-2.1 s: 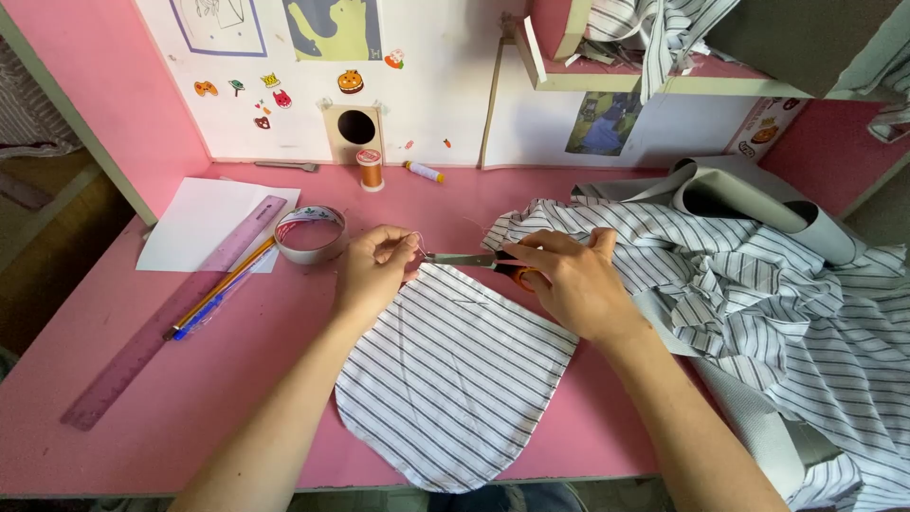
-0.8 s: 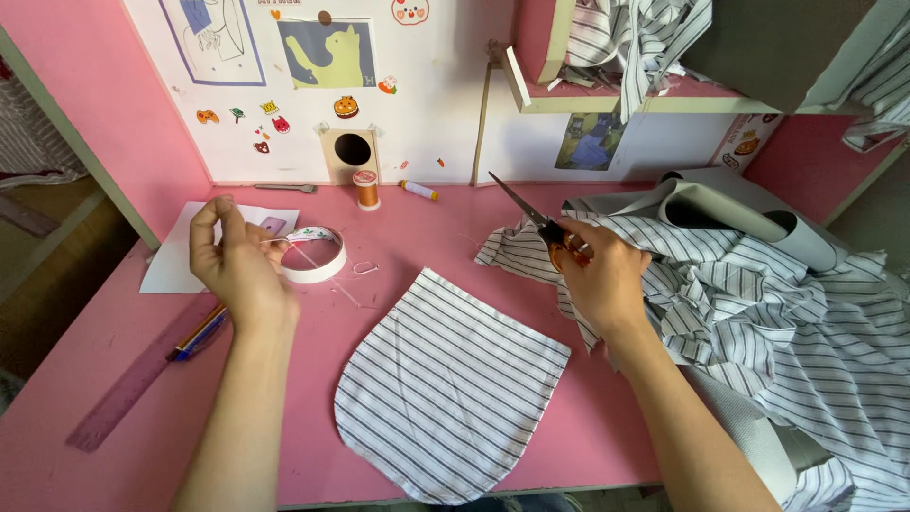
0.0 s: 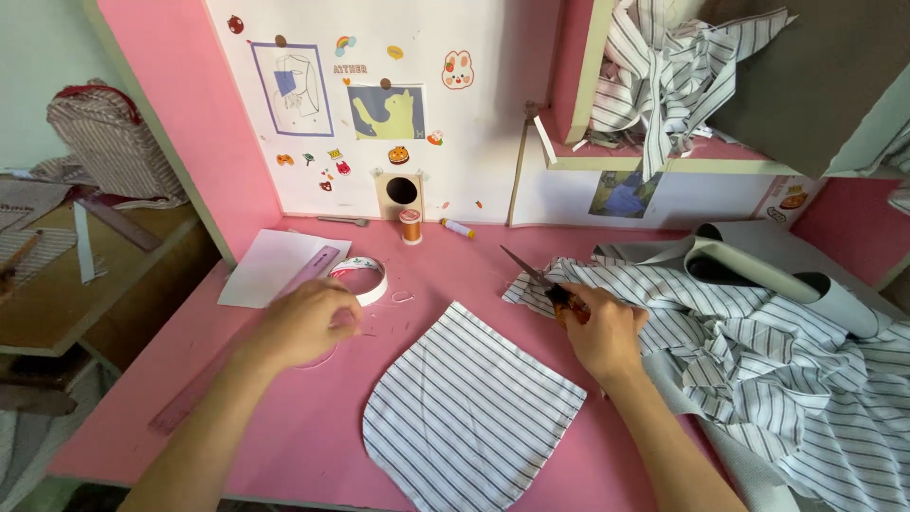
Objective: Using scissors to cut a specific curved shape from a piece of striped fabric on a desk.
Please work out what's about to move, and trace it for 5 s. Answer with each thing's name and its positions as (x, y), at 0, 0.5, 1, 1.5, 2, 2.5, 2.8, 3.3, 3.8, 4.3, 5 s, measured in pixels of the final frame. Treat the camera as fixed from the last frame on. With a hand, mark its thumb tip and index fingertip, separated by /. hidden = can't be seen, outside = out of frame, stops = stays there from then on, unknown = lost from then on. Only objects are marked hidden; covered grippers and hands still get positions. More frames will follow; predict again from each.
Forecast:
orange-handled scissors: (552, 290) (547, 290) (543, 286) (544, 284) (544, 286) (540, 287) (540, 289) (548, 290) (563, 272) (546, 325) (537, 303)
curved striped fabric piece: (466, 410) (466, 410) (466, 410) (466, 410) (466, 410) (466, 410) (466, 410) (466, 410) (466, 410) (480, 390) (482, 396)
needle with pale thread: (327, 356) (366, 306) (380, 242) (390, 247) (394, 240) stops
left hand: (349, 329)/(353, 330) (350, 303)/(352, 301) (377, 201)/(390, 206) (397, 204)/(416, 208) (370, 258)/(380, 263) (395, 292)/(413, 284) (409, 290)/(426, 282) outside (577, 151)/(592, 137) (489, 308)/(482, 314) (474, 289)/(473, 302)
right hand: (571, 314)/(565, 288) (565, 316)/(562, 288) (559, 306)/(552, 283) (557, 305)/(551, 280) (560, 307)/(552, 281) (556, 308)/(548, 283) (554, 309)/(550, 284) (563, 309)/(551, 282) (566, 298)/(570, 264) (519, 340)/(524, 305) (513, 323)/(516, 301)

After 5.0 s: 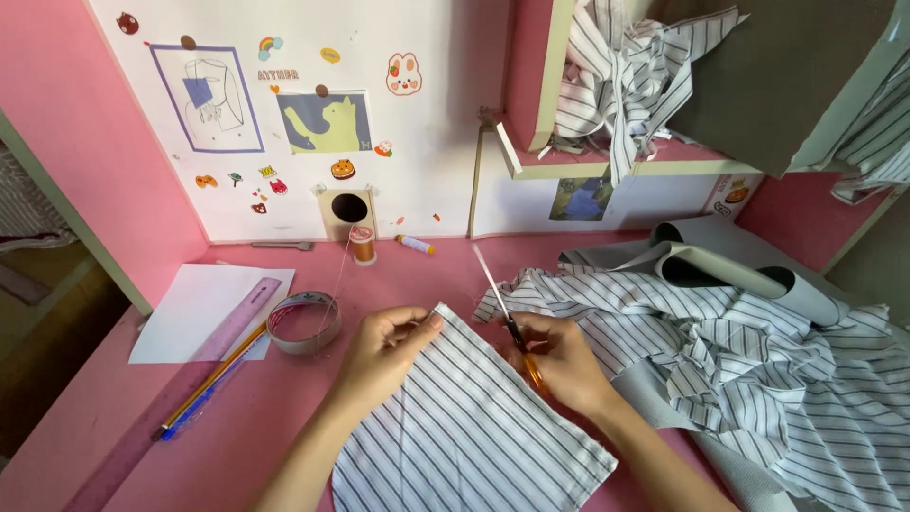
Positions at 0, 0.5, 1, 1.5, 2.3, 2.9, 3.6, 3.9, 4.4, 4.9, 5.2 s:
orange-handled scissors: (512, 327) (495, 368) (490, 368) (490, 365) (491, 362) (506, 344) (501, 329) (496, 340) stops
curved striped fabric piece: (458, 434) (445, 444) (434, 445) (433, 445) (432, 445) (450, 448) (438, 442) stops
left hand: (441, 318)/(441, 332) (439, 325)/(443, 335) (438, 332)/(446, 337) (437, 329)/(445, 333) (440, 330)/(447, 331) (443, 316)/(444, 311) (438, 328)/(438, 325) (434, 331)/(431, 330) (431, 334)/(431, 331) (430, 328)/(431, 326) (433, 326)/(434, 326)
right hand: (488, 353)/(488, 327) (489, 398)/(468, 378) (476, 402)/(463, 380) (481, 395)/(460, 373) (482, 388)/(467, 371) (477, 380)/(482, 349) (527, 362)/(506, 317) (524, 367)/(501, 328) (522, 361)/(499, 330) (504, 370)/(486, 332) (515, 360)/(495, 333)

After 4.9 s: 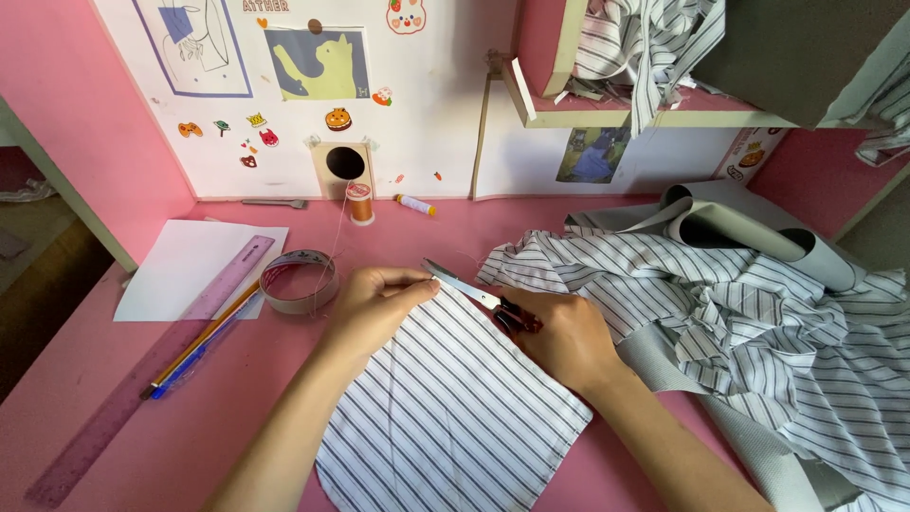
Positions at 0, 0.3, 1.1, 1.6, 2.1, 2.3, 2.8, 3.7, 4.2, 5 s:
orange-handled scissors: (499, 306) (501, 307) (507, 307) (487, 340) (485, 335) (485, 334) (487, 337) (498, 313) (486, 333) (510, 292)
curved striped fabric piece: (445, 405) (446, 406) (431, 396) (401, 386) (397, 388) (397, 387) (397, 388) (398, 385) (412, 398) (410, 390)
left hand: (435, 288)/(435, 287) (438, 286)/(439, 286) (419, 265)/(422, 260) (390, 251)/(387, 250) (390, 250)/(385, 249) (390, 250)/(384, 251) (393, 250)/(388, 250) (391, 253)/(388, 250) (407, 252)/(408, 256) (401, 251)/(399, 253)
right hand: (511, 333)/(494, 293) (522, 324)/(502, 295) (492, 334)/(492, 297) (491, 367)/(460, 330) (482, 363)/(455, 330) (477, 363)/(455, 332) (494, 366)/(463, 334) (486, 333)/(473, 308) (497, 364)/(461, 318) (491, 316)/(486, 289)

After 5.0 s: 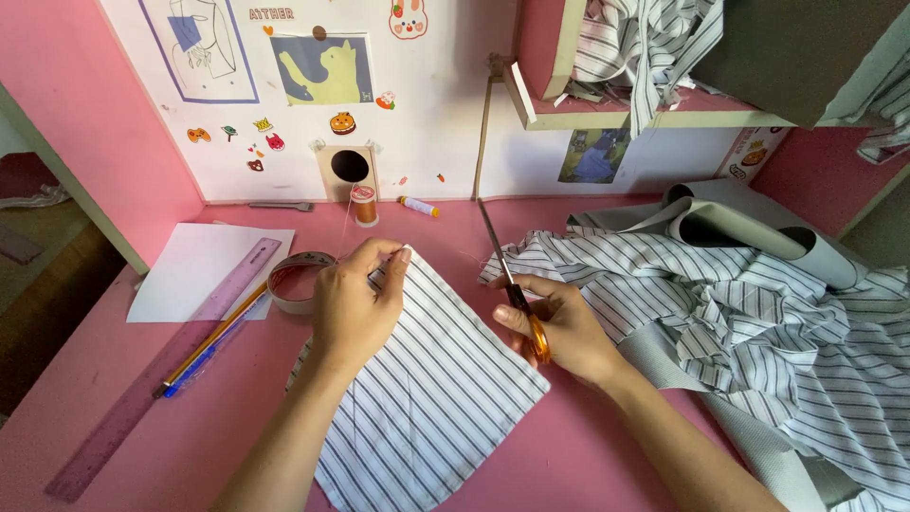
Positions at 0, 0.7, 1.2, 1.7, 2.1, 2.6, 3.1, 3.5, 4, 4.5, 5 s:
orange-handled scissors: (513, 292) (557, 267) (580, 252) (520, 292) (516, 296) stops
curved striped fabric piece: (415, 387) (437, 323) (437, 230) (352, 201) (356, 203) (351, 202) (354, 206) (359, 213) (364, 215) (366, 218) (373, 223)
left hand: (406, 251)/(404, 253) (351, 212)/(348, 229) (401, 259)/(382, 245) (324, 230)/(293, 212) (325, 231)/(298, 211) (320, 227)/(297, 214) (320, 229)/(302, 217) (326, 233)/(307, 222) (330, 233)/(312, 223) (333, 234)/(315, 225) (341, 238)/(324, 231)
right hand: (495, 315)/(490, 288) (515, 295)/(530, 257) (535, 264)/(550, 240) (500, 312)/(494, 294) (497, 316)/(493, 296) (496, 321)/(493, 298) (496, 320)/(493, 297) (502, 314)/(500, 294) (495, 320)/(493, 301) (501, 314)/(498, 296) (497, 311)/(500, 291)

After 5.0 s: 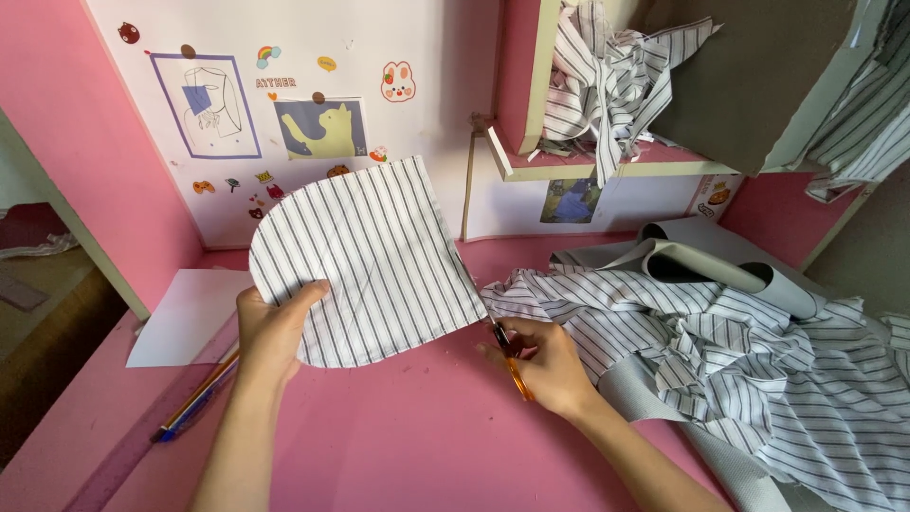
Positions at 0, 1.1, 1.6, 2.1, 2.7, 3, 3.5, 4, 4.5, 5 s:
orange-handled scissors: (498, 331) (504, 326) (504, 323) (542, 293) (523, 313) (505, 345) (503, 353) (505, 340) (579, 284) (517, 328)
curved striped fabric piece: (367, 267) (375, 270) (382, 277) (400, 288) (381, 277) (341, 263) (357, 283) (363, 289) (368, 296) (385, 310)
left hand: (338, 282)/(322, 276) (348, 281)/(326, 274) (356, 283)/(337, 282) (368, 292)/(349, 294) (356, 287)/(338, 284) (310, 282)/(290, 279) (330, 299)/(309, 291) (330, 306)/(310, 292) (335, 309)/(314, 299) (352, 312)/(334, 302)
right hand: (484, 347)/(487, 327) (490, 340)/(495, 324) (497, 350)/(497, 321) (509, 317)/(512, 291) (496, 335)/(501, 315) (493, 377)/(482, 353) (489, 385)/(475, 352) (493, 373)/(481, 346) (552, 293)/(546, 289) (491, 369)/(490, 330)

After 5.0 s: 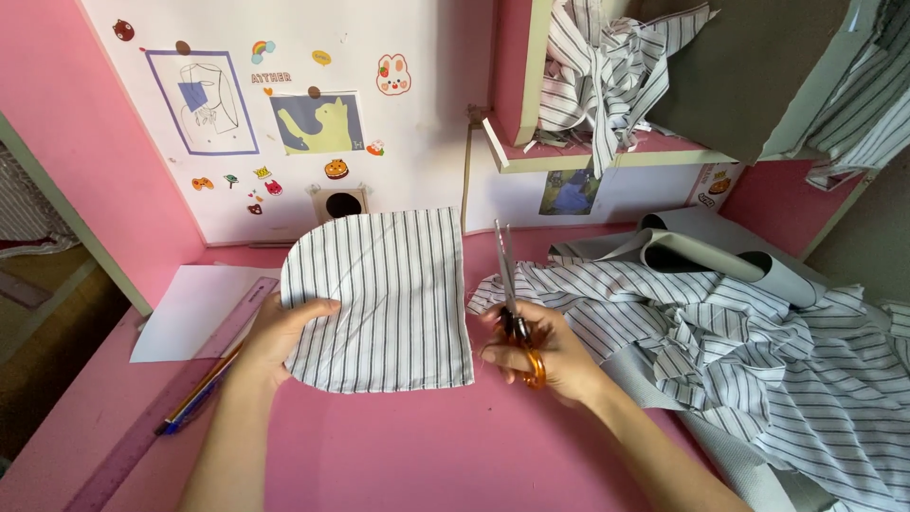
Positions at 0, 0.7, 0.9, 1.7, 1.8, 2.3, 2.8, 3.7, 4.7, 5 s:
orange-handled scissors: (513, 319) (507, 307) (494, 327) (490, 330) (490, 330) (490, 330) (512, 309) (587, 276) (554, 290) (528, 307)
curved striped fabric piece: (381, 302) (357, 273) (330, 251) (354, 259) (355, 260) (360, 263) (360, 263) (450, 273) (415, 356) (396, 309)
left hand: (348, 304)/(330, 294) (324, 290)/(306, 279) (305, 277)/(283, 269) (328, 277)/(309, 273) (327, 275)/(307, 272) (332, 281)/(310, 271) (334, 280)/(312, 272) (407, 301)/(378, 315) (386, 337)/(390, 302) (365, 317)/(357, 284)
right hand: (487, 359)/(486, 321) (490, 342)/(490, 311) (480, 356)/(477, 332) (481, 347)/(478, 330) (473, 355)/(473, 334) (474, 347)/(475, 331) (488, 325)/(493, 308) (535, 284)/(555, 277) (517, 326)/(517, 297) (499, 320)/(502, 294)

